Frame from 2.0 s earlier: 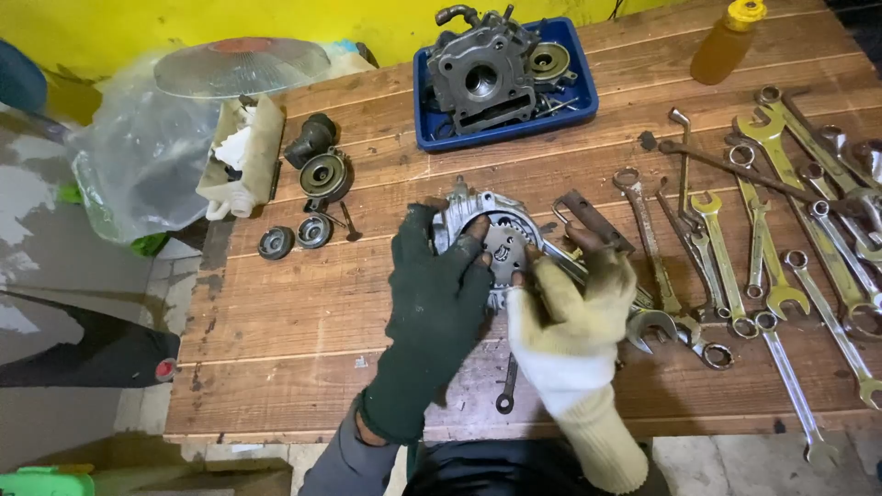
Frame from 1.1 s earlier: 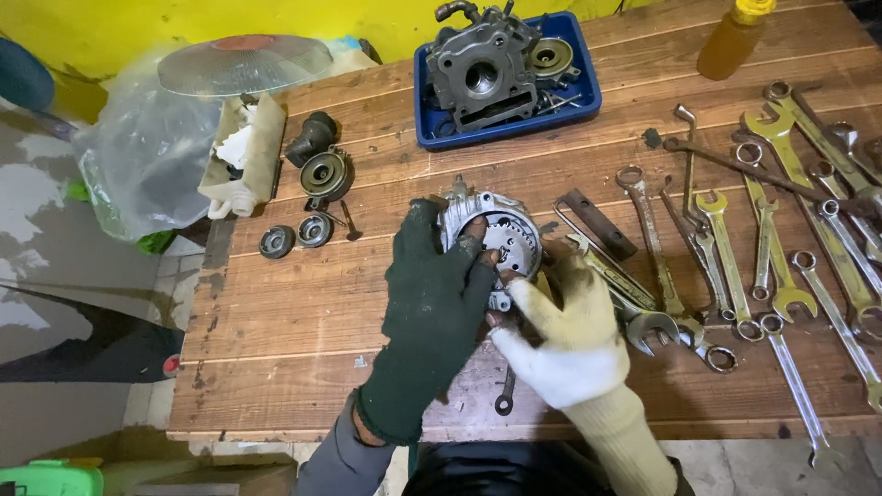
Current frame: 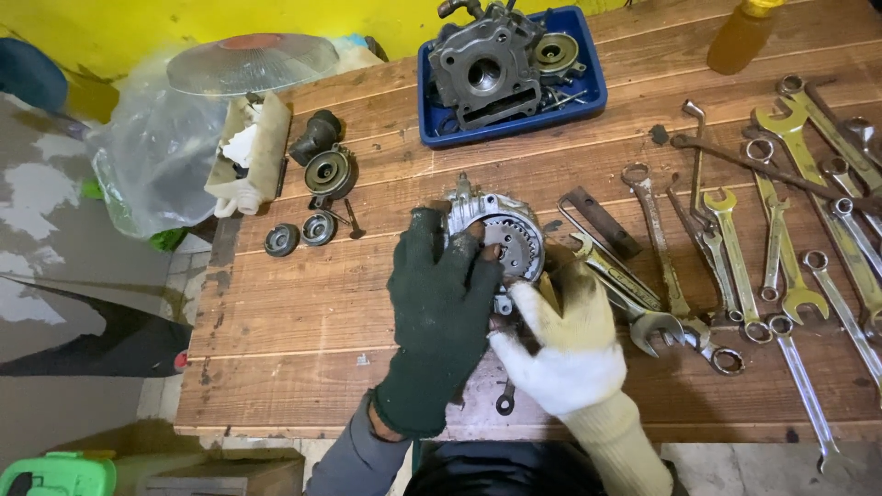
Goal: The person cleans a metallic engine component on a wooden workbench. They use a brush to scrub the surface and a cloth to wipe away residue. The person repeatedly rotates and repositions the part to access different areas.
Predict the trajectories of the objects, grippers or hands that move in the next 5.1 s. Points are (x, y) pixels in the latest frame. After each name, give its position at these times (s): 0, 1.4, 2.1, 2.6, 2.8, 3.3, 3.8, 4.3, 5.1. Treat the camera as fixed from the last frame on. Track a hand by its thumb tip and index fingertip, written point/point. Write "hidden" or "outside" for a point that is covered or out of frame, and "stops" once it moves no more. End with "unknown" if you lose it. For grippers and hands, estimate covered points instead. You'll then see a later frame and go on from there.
silver finned cylinder head: (491, 248) (489, 247) (469, 223) (467, 197) (466, 189) (470, 178) (481, 196) (485, 204) (477, 191)
toothed metal cam sprocket: (506, 252) (503, 253) (485, 222) (482, 207) (481, 205) (485, 194) (492, 206) (493, 209) (488, 201)
left hand: (489, 253)/(475, 229) (481, 259)/(485, 221) (462, 217)/(454, 211) (458, 208)/(447, 165) (464, 202)/(470, 175) (468, 194)/(467, 152) (482, 223)/(475, 163) (493, 238)/(471, 187) (467, 173)/(456, 190)
right hand: (501, 315)/(514, 275) (509, 291)/(514, 257) (495, 263)/(501, 218) (510, 212)/(504, 187) (509, 211)/(503, 186) (506, 206)/(503, 189) (516, 233)/(509, 187) (518, 218)/(507, 189) (508, 188)/(502, 171)

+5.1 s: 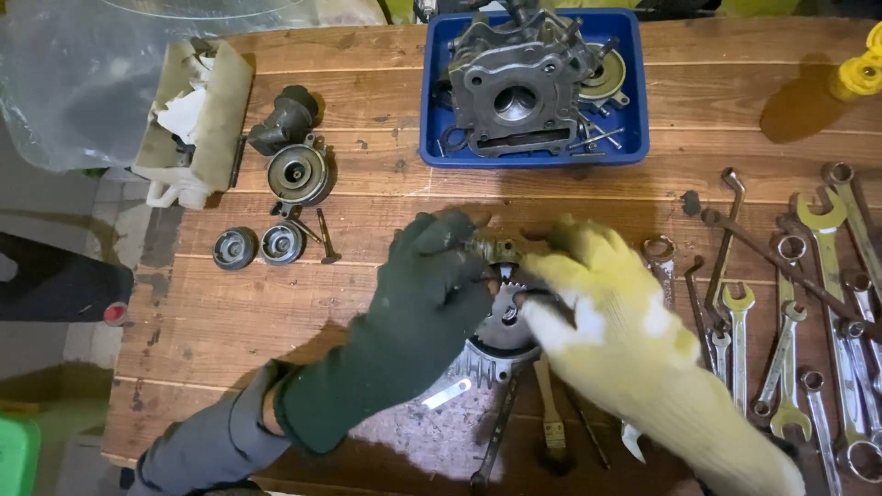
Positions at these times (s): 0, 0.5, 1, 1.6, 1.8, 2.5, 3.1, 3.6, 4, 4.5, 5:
toothed metal cam sprocket: (506, 316) (496, 273) (522, 296) (509, 308) (506, 310) (522, 295) (509, 303) (521, 307) (519, 308) (517, 308) (532, 291)
left hand: (486, 282)/(468, 295) (493, 291)/(499, 256) (519, 370)/(499, 254) (483, 299)/(500, 301) (474, 304)/(485, 319) (481, 273)/(494, 216) (494, 296)/(508, 223) (501, 300)/(503, 289) (494, 300)/(516, 272) (483, 296)/(491, 303) (480, 280)/(489, 259)
right hand: (532, 303)/(524, 266) (545, 260)/(517, 248) (557, 294)/(550, 240) (549, 301)/(546, 234) (553, 309)/(560, 242) (551, 301)/(541, 280) (536, 307)/(534, 285) (566, 299)/(545, 277) (550, 305)/(528, 283) (542, 299)/(528, 284) (560, 302)/(549, 283)

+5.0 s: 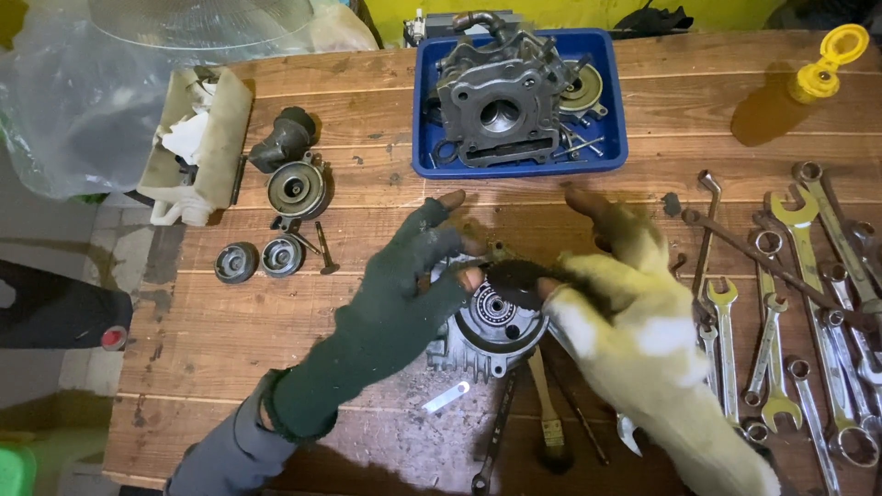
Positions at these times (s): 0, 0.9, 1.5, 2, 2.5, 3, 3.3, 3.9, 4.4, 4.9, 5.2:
silver finned cylinder head: (489, 310) (493, 306) (504, 338) (506, 334) (504, 329) (502, 337) (502, 338) (516, 336) (491, 357) (495, 371) (488, 371)
toothed metal cam sprocket: (524, 284) (584, 279) (605, 360) (605, 405) (552, 386) (553, 386) (551, 386) (620, 408) (583, 427) (597, 435) (600, 434)
left hand: (474, 275)/(482, 256) (455, 289)/(503, 229) (461, 356)/(485, 312) (471, 353)/(499, 347) (517, 393)/(517, 350) (506, 389)/(511, 353) (505, 387)/(513, 357) (476, 359)/(509, 345) (471, 395)/(464, 421) (467, 413)/(482, 418) (487, 428)/(455, 386)
right hand: (550, 292)/(539, 276) (635, 298)/(639, 256) (655, 365)/(648, 345) (645, 413)/(639, 394) (601, 397)/(592, 379) (588, 398)/(585, 383) (584, 400)/(585, 389) (681, 428)/(675, 406) (633, 434)/(623, 420) (652, 451)/(644, 436) (652, 453)/(643, 425)

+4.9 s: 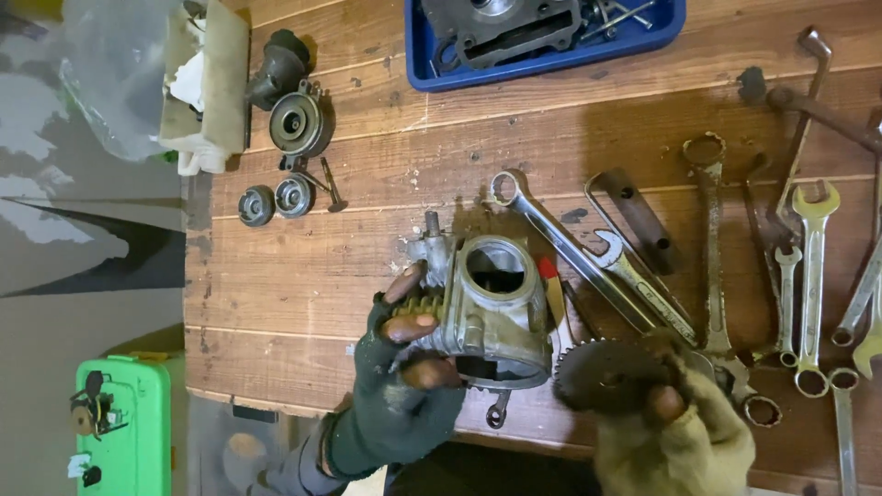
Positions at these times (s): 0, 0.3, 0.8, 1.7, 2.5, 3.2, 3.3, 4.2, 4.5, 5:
silver finned cylinder head: (480, 309) (480, 307) (479, 307) (486, 293) (485, 281) (477, 289) (474, 289) (463, 288) (473, 287) (475, 293)
toothed metal cam sprocket: (609, 378) (613, 377) (613, 379) (606, 381) (581, 360) (556, 343) (548, 345) (578, 334) (515, 345) (502, 350)
left hand: (452, 353)/(446, 362) (478, 367)/(433, 325) (483, 358)/(424, 307) (451, 315)/(481, 313) (445, 298)/(483, 287) (474, 333)/(491, 311) (478, 344)/(486, 324) (460, 340)/(476, 317) (470, 337)/(454, 348) (464, 338)/(457, 353)
right hand: (672, 400)/(670, 381) (672, 401)/(671, 368) (680, 401)/(672, 368) (662, 396)/(657, 370) (634, 369)/(633, 355) (610, 370)/(606, 345) (594, 356)/(589, 343) (594, 381)/(642, 320) (522, 379)/(574, 310) (508, 403)/(564, 342)

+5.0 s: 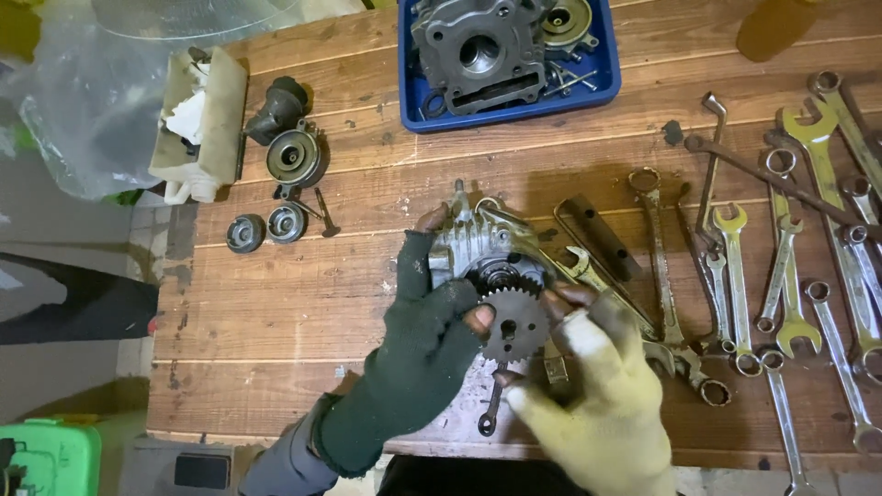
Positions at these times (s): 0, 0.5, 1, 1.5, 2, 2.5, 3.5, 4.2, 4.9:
silver finned cylinder head: (488, 273) (487, 267) (489, 265) (489, 265) (490, 264) (490, 271) (461, 260) (471, 258) (481, 264)
toothed metal cam sprocket: (509, 328) (500, 338) (502, 336) (505, 338) (507, 335) (519, 322) (483, 293) (502, 289) (499, 293)
left hand: (482, 309)/(472, 329) (479, 314)/(470, 332) (483, 314)/(481, 332) (485, 311)/(481, 327) (485, 316)/(497, 272) (487, 322)/(496, 309) (452, 295)/(455, 318) (465, 299)/(460, 287) (469, 297)/(483, 261)
right hand: (510, 386)/(559, 319) (501, 371)/(527, 327) (498, 372)/(531, 323) (509, 373)/(535, 339) (510, 377)/(534, 345) (560, 359)/(565, 319) (485, 332)/(532, 293) (498, 325)/(535, 279) (509, 336)/(531, 301)

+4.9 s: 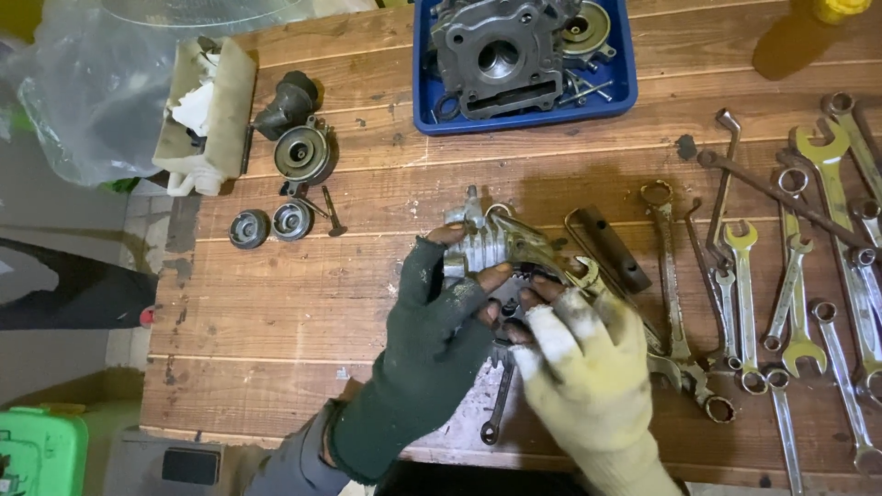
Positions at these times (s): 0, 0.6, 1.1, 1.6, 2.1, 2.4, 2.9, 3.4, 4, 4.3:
silver finned cylinder head: (496, 273) (505, 284) (513, 282) (520, 282) (519, 281) (516, 280) (512, 281) (516, 283) stops
toothed metal cam sprocket: (511, 302) (518, 302) (527, 298) (529, 294) (527, 297) (524, 296) (522, 288) (527, 288) (530, 282) (530, 278)
left hand: (483, 305)/(499, 270) (493, 289)/(506, 235) (506, 267)/(499, 219) (510, 272)/(513, 215) (508, 272)/(504, 220) (512, 271)/(510, 212) (508, 273)/(504, 216) (507, 271)/(508, 217) stops
right hand: (518, 345)/(542, 311) (534, 310)/(552, 290) (543, 297)/(562, 281) (547, 292)/(567, 274) (537, 304)/(558, 273) (548, 291)/(556, 276) (553, 281)/(565, 268) (537, 297)/(553, 283) (504, 306)/(565, 276) (509, 303)/(571, 276)

